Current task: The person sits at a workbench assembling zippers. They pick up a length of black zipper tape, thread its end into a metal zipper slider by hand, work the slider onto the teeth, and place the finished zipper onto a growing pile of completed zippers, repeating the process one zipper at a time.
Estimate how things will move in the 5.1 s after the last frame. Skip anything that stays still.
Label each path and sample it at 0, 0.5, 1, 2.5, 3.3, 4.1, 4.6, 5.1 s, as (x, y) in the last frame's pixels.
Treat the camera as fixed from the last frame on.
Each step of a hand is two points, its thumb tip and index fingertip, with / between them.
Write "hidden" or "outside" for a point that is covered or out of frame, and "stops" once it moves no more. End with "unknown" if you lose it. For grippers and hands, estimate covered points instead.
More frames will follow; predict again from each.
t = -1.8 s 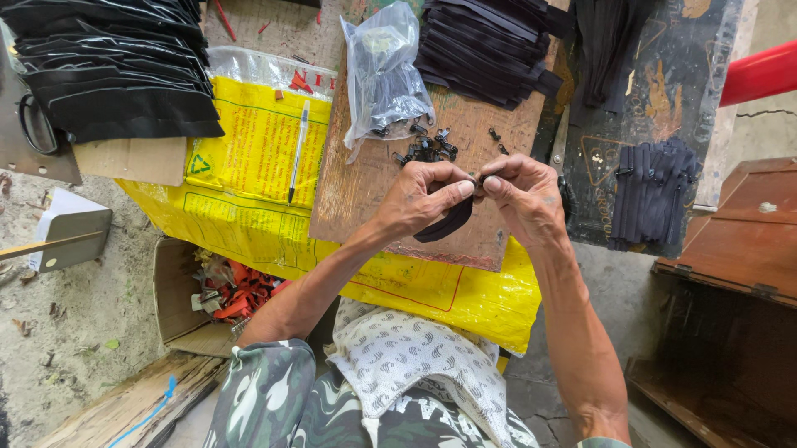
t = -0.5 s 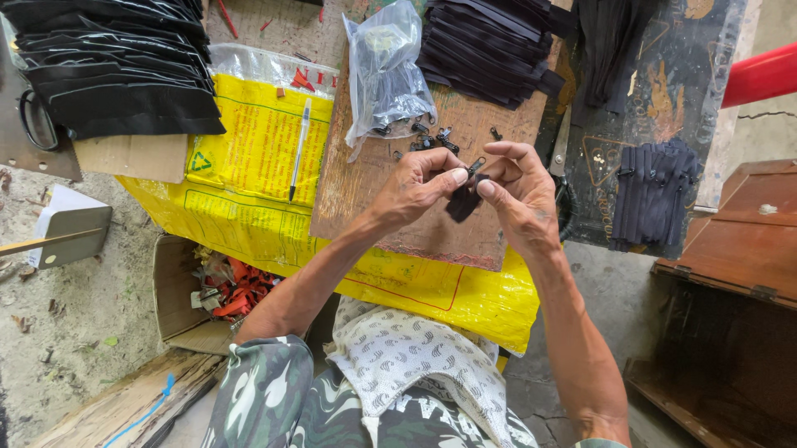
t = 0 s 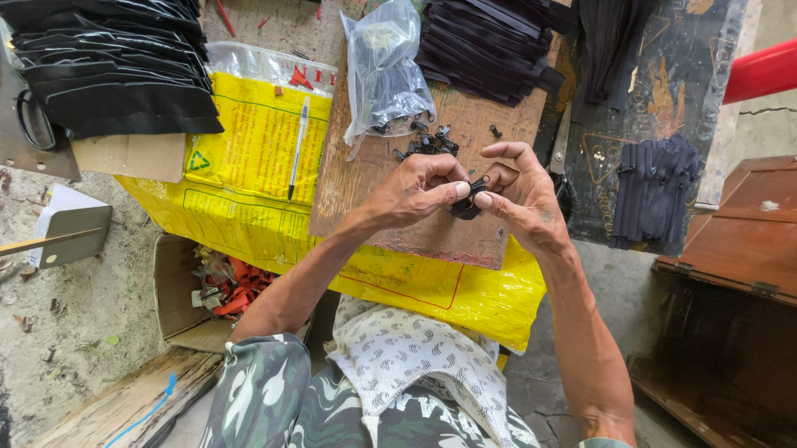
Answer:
black zipper tape: (467, 205) (462, 205) (459, 210) (476, 215) (466, 214) (477, 193) (655, 194) (650, 160)
left hand: (465, 189)/(464, 190) (472, 188)/(472, 188) (470, 184)/(477, 182) (478, 181)/(481, 186) (476, 171)/(478, 176) (470, 152)/(474, 153) (439, 159)/(443, 154) (430, 144)/(428, 138)
right hand: (480, 198)/(488, 151) (484, 196)/(497, 180) (484, 194)/(485, 172) (492, 186)/(501, 180) (468, 197)/(483, 179) (484, 188)/(485, 181) (657, 161)/(660, 156) (658, 138)/(666, 130)

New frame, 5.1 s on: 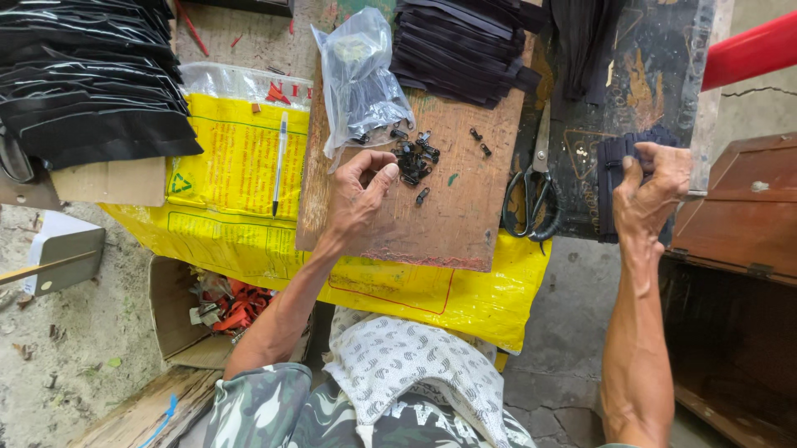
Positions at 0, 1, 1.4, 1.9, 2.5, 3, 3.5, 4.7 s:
black zipper tape: (614, 174) (582, 145) hidden hidden hidden hidden hidden hidden
black zipper tape: hidden (437, 51) (438, 197) (441, 203) (434, 205) (429, 173) (407, 213) (416, 222)
left hand: (396, 167)/(396, 161) (389, 137)/(392, 131) (443, 182)/(444, 167) (447, 182)/(449, 174) (435, 180)/(432, 184) (437, 194)/(424, 153) (418, 188)/(415, 180) (425, 193)/(429, 193)
right hand: (626, 146)/(632, 138) (470, 72)/(476, 60) (454, 170)/(463, 146) (456, 184)/(456, 172) (452, 175)/(446, 176) (443, 162)/(439, 160) (435, 159)/(429, 159) (471, 181)/(468, 169)

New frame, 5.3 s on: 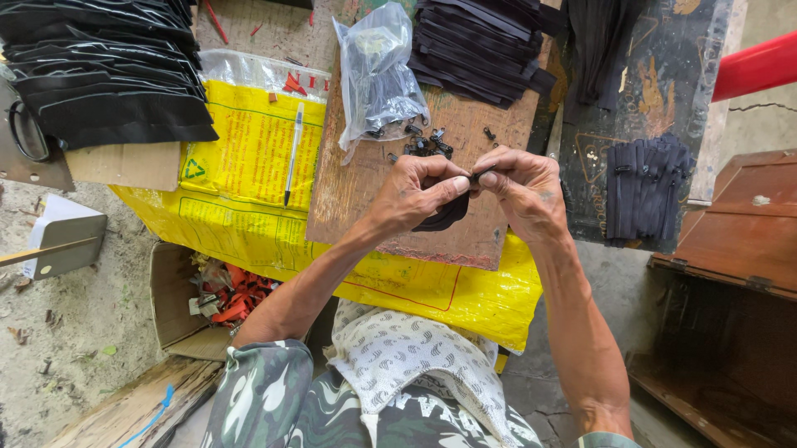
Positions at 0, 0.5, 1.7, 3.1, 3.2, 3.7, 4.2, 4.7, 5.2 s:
black zipper tape: (450, 213) (456, 206) (468, 210) (461, 210) (461, 210) (468, 211) (476, 214) (479, 198) (467, 196)
left hand: (464, 184)/(468, 188) (468, 177)/(470, 180) (466, 192)/(462, 193) (466, 189)/(473, 183) (466, 189)/(473, 185) (471, 190)/(471, 191) (478, 186)/(479, 189) (478, 173)/(480, 176) (466, 165)/(467, 174)
right hand: (485, 179)/(482, 168) (481, 175)/(479, 161) (482, 202)/(483, 162) (481, 195)/(484, 174) (481, 195)/(483, 174) (482, 192)/(484, 184) (492, 189)/(500, 185) (500, 182)/(513, 172) (479, 192)/(480, 180)

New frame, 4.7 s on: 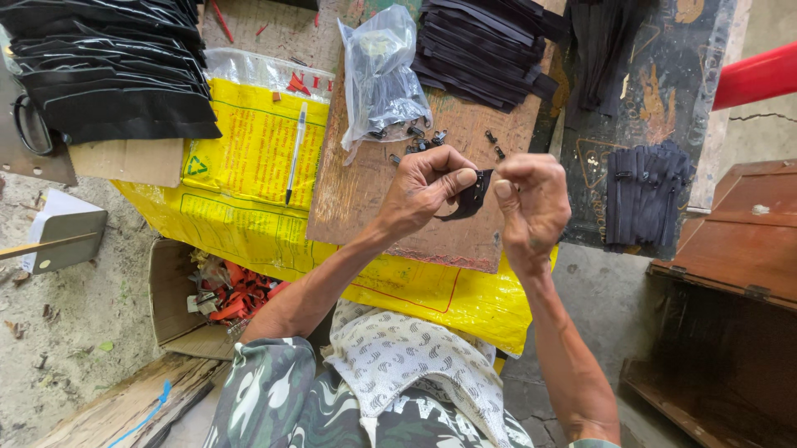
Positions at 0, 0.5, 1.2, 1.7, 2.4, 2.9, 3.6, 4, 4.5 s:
black zipper tape: (471, 199) (460, 197) (492, 202) (627, 182) (630, 159) hidden hidden hidden hidden
black zipper tape: hidden hidden hidden hidden (494, 51) (495, 42) (476, 181) (474, 192) (456, 195)
black metal zipper slider: (481, 179) (464, 184) (494, 182) hidden hidden hidden hidden hidden hidden
left hand: (472, 175)/(473, 178) (460, 167)/(461, 176) (467, 156)/(470, 152) (432, 149)/(432, 144) (453, 119)/(445, 143) (448, 121)/(445, 139) (479, 155)/(481, 148) (478, 165)/(476, 162) (470, 173)/(472, 166)
right hand: (493, 184)/(505, 174) (472, 194)/(473, 181) (493, 193)/(510, 174) (621, 171)/(642, 154) (527, 56)/(544, 37) (536, 54)/(549, 39) (490, 163)/(496, 146) (489, 170)/(489, 166) (488, 142)/(483, 140)

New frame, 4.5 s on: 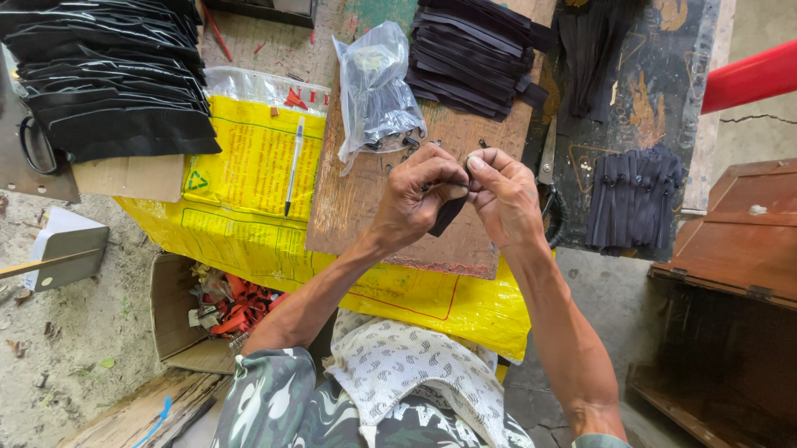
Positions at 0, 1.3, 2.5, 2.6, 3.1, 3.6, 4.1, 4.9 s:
black zipper tape: (448, 209) (397, 205) (443, 227) (442, 228) (442, 230) (445, 225) (460, 206) (459, 224)
black metal zipper slider: hidden (435, 169) (472, 189) (471, 190) (469, 193) (468, 187) (466, 175) (472, 194)
left hand: (461, 188)/(463, 182) (402, 174)/(407, 177) (461, 191)/(468, 195) (459, 192)/(467, 195) (461, 196)/(465, 198) (461, 189)/(463, 192) (455, 182)/(458, 187) (461, 202)/(459, 201)
right hand: (478, 157)/(473, 156) (441, 174)/(438, 166) (484, 190)/(477, 178) (482, 191)/(476, 180) (475, 197)/(472, 185) (471, 193)/(467, 177) (473, 193)/(480, 157) (478, 209)/(482, 174)

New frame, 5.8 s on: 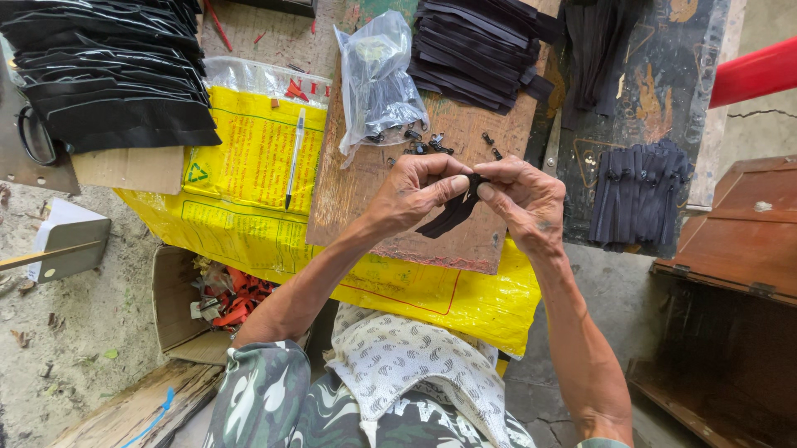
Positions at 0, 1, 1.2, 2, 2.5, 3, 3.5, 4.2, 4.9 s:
black zipper tape: (455, 214) (466, 217) (470, 209) (467, 210) (455, 205) (470, 192) (471, 204) (601, 184) (646, 140)
left hand: (464, 182)/(471, 181) (471, 185)/(472, 187) (474, 184)/(475, 186) (468, 176)/(470, 179) (463, 162)/(464, 172) (471, 148)/(469, 162) (482, 157)/(476, 176) (478, 163)/(477, 147) (465, 122)/(462, 130)
right hand: (479, 192)/(480, 171) (485, 191)/(486, 178) (484, 185)/(486, 177) (493, 181)/(500, 176) (469, 188)/(473, 174) (486, 174)/(487, 171) (487, 173)/(491, 172) (602, 167)/(635, 144) (574, 71)/(579, 63)

